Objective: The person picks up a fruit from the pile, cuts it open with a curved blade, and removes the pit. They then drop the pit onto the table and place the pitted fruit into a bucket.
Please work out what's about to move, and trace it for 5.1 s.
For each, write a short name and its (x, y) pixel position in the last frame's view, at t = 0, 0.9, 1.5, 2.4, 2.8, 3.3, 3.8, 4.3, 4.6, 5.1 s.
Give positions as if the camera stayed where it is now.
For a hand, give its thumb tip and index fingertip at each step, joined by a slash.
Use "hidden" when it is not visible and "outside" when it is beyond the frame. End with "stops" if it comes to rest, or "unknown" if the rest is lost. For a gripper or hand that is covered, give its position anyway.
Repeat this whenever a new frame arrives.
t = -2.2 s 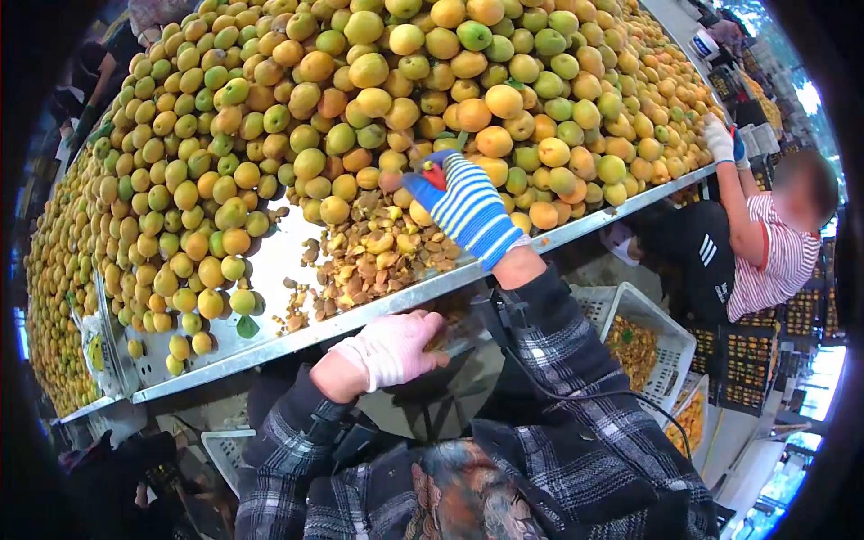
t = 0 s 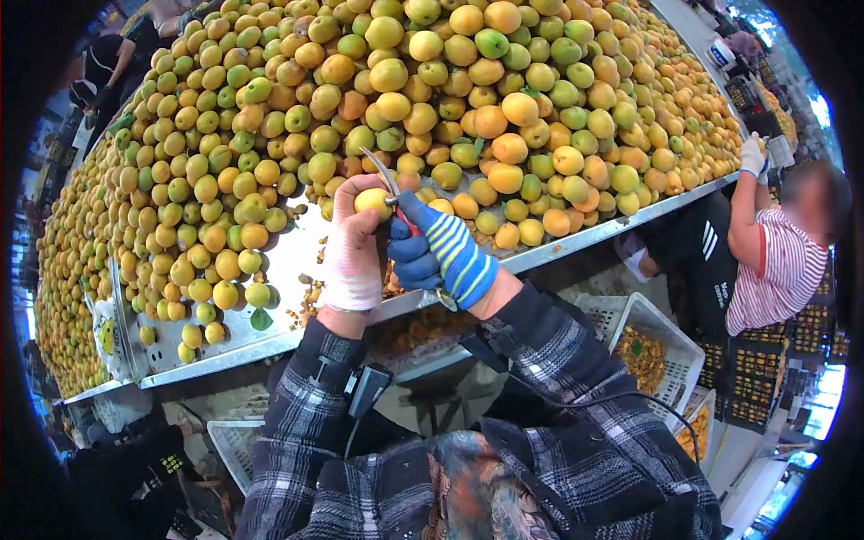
curved knife with red handle: (397, 202) (401, 202) (394, 208) (383, 230) (375, 219) (404, 207) (424, 172) (408, 198) (501, 143) (513, 147)
yellow apricot: (373, 205) (380, 184) (373, 193) (353, 205) (353, 198) (379, 207) (353, 210) (364, 207) (395, 236) (430, 235)
left hand: (371, 212)/(379, 177) (341, 182)/(390, 175) (357, 180)/(387, 176) (353, 191)/(348, 177) (360, 193)/(363, 177) (382, 209)/(393, 179) (347, 209)/(350, 158) (336, 197)/(359, 182) (346, 195)/(406, 222) (401, 203)/(435, 220)
right hand: (412, 187)/(406, 230) (396, 214)/(415, 208) (393, 223)/(411, 217) (377, 239)/(397, 232) (376, 230)/(376, 247) (389, 233)/(393, 190) (397, 190)/(400, 180) (376, 204)/(412, 205) (479, 127)/(479, 182) (475, 133)/(468, 171)

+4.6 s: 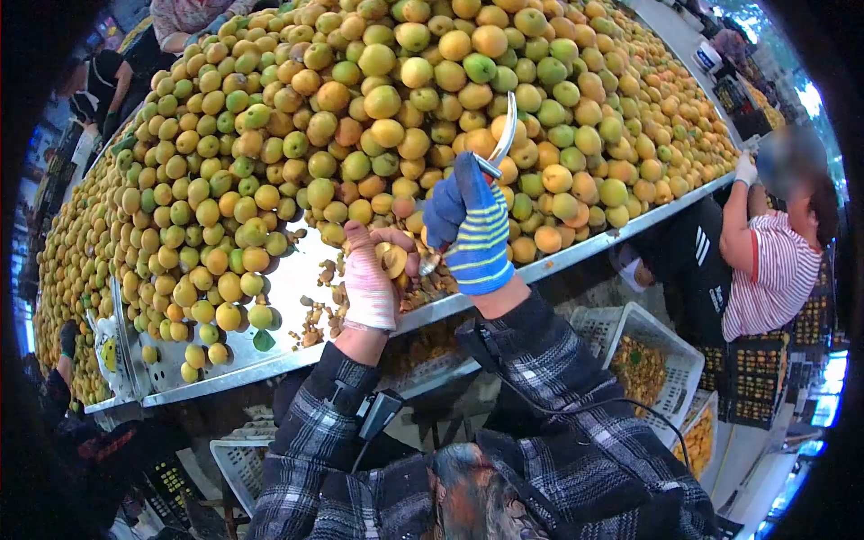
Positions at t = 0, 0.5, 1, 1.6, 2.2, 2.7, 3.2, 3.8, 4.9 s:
curved knife with red handle: (489, 167) (501, 170) (520, 148) (429, 229) (417, 198) (392, 232) (392, 235) (388, 239) (399, 233)
yellow apricot: (391, 259) (425, 257) (402, 259) hidden hidden hidden hidden hidden hidden
yellow apricot: (439, 232) (439, 232) (439, 232) (402, 233) (368, 234) (373, 242) (368, 245) (360, 225) (373, 221)
left hand: (344, 221)/(402, 245) (397, 227)/(430, 243) (376, 227)/(399, 233) (457, 360)/(453, 337) (343, 231)/(354, 208) (340, 227)/(378, 224) (343, 232)/(366, 225) (329, 219)/(364, 204) (376, 222)/(375, 202)
right hand: (468, 153)/(470, 205) (464, 159)/(459, 195) (502, 131)/(492, 175) (429, 249)/(443, 222) (409, 213)/(407, 218) (388, 243)/(397, 245) (380, 245)/(396, 248) (390, 250)/(391, 249) (391, 247)/(408, 244)

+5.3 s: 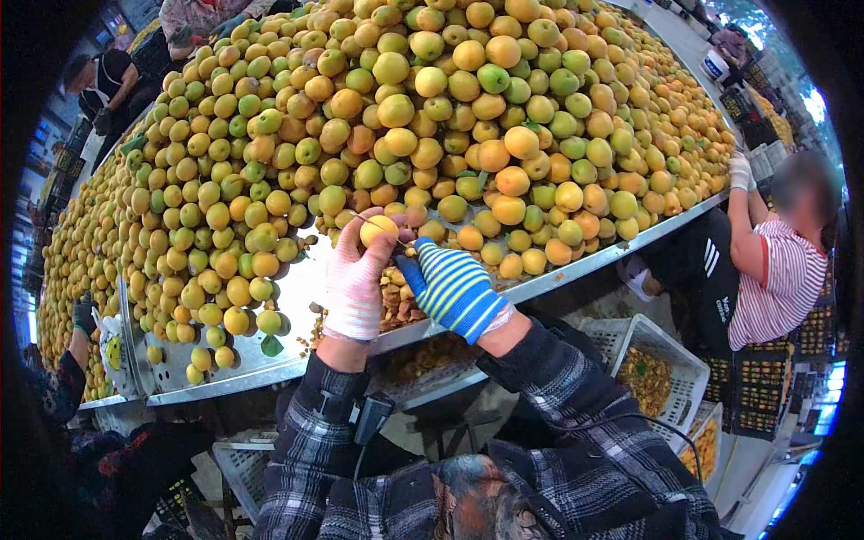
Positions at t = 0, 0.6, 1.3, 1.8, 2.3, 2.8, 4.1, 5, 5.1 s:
curved knife with red handle: (408, 247) (388, 254) (432, 219) (406, 246) (510, 201) (519, 192) (451, 200) (438, 203) (447, 198)
yellow apricot: (379, 232) (372, 239) (402, 248) (370, 245) (429, 278) (437, 272) (418, 266) hidden hidden
left hand: (384, 230)/(384, 212) (373, 237)/(374, 217) (389, 251)/(375, 219) (350, 235)/(366, 214) (394, 236)/(442, 265) (402, 235)/(444, 258) (367, 230)/(428, 242) (450, 383)/(447, 357) (448, 335)/(441, 312)
right hand: (401, 261)/(414, 249) (391, 283)/(388, 273) (422, 230)/(414, 231) (386, 256)/(407, 232) (459, 200)/(454, 186) (485, 174)/(479, 195) (415, 213)/(427, 211) (417, 215)/(436, 193) (423, 208)/(441, 193)

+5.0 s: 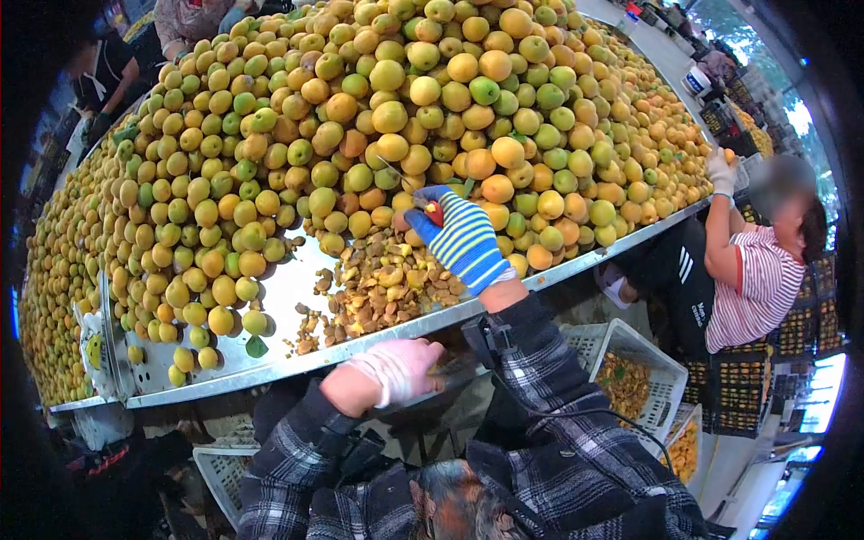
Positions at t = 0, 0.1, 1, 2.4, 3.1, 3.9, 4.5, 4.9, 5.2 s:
curved knife with red handle: (428, 207) (437, 202) (470, 198) (424, 218) (403, 227) (390, 230) (389, 237) (382, 246) (384, 248)
green apricot: hidden hidden hidden (372, 236) (376, 243) (369, 241) (376, 247) (352, 231) (361, 232)
left hand: (438, 382)/(433, 357) (438, 333)/(430, 312) (396, 201)/(390, 176) (345, 213)/(376, 209) (355, 220)/(378, 227) (347, 222)/(367, 225) (366, 224)/(366, 223) (316, 215)/(344, 200) (334, 213)/(343, 197)
right hand: (408, 217)/(426, 197) (415, 211)/(431, 198) (454, 202)/(469, 199) (425, 223)/(420, 234) (384, 241)/(398, 228) (389, 252)/(388, 240) (390, 241)/(385, 270) (378, 258)/(380, 269) (380, 256)/(388, 264)

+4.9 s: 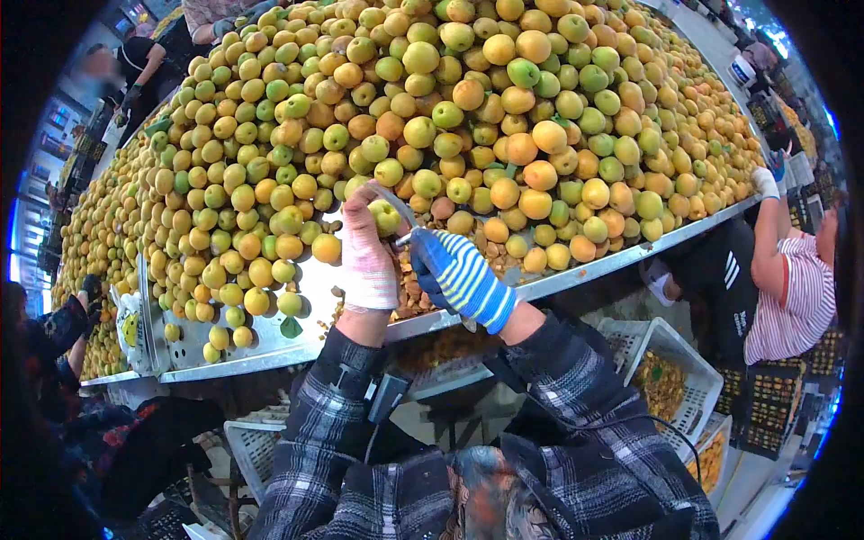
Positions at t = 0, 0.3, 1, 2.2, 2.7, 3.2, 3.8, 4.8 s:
curved knife with red handle: (414, 234) (418, 235) (420, 229) (418, 230) (413, 240) (427, 244) (420, 243) (445, 206)
green apricot: (383, 217) (393, 218) (398, 208) (393, 215) (382, 221) (392, 220) (389, 224) (414, 222)
left hand: (344, 202)/(377, 185) (363, 200)/(375, 183) (376, 203)/(420, 196) (364, 207)/(411, 200) (393, 213)/(384, 196) (403, 222)/(396, 205) (405, 221)/(387, 207) (420, 251)/(410, 204)
right hand: (409, 246)/(412, 257) (413, 243)/(422, 251) (412, 242)/(431, 237) (412, 246)/(431, 240) (403, 253)/(419, 249) (428, 283)/(412, 249) (406, 252)/(413, 256) (430, 220)/(429, 221)

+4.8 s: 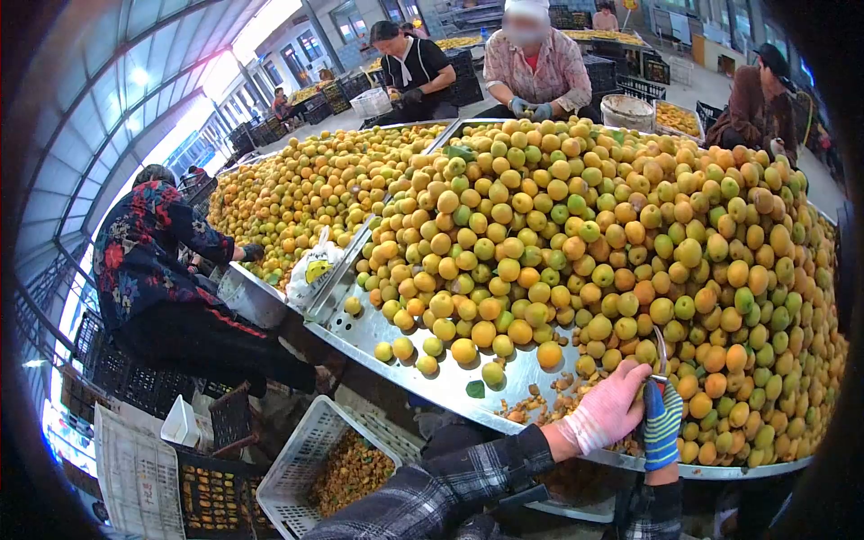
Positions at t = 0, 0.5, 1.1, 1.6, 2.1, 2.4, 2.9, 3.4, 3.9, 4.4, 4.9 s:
curved knife with red handle: (660, 378) (650, 386) (671, 384) (721, 379) (724, 393) (720, 389) (706, 390) (715, 396) (733, 381) (707, 376) (700, 375)
green apricot: (644, 379) (638, 389) (631, 372) (627, 403) (642, 424) (647, 426) (646, 425) (654, 420) (621, 413) hidden hidden
left hand: (635, 400)/(649, 366) (635, 376)/(635, 374) (616, 357)/(622, 346) (630, 369)/(639, 383) (647, 383)/(649, 408) (651, 392)/(653, 403) (653, 394)/(651, 401) (670, 425)/(662, 403) (637, 383)/(634, 390) (588, 464)/(591, 472) (596, 370)/(582, 347)
right hand: (648, 382)/(643, 382) (635, 398)/(650, 377) (660, 378)/(659, 378) (713, 366)/(695, 393) (717, 376)/(698, 391) (713, 369)/(693, 391) (711, 372)/(689, 399) (721, 378)/(698, 401) (729, 366)/(713, 389) (696, 370)/(697, 382) (689, 375)/(690, 383)

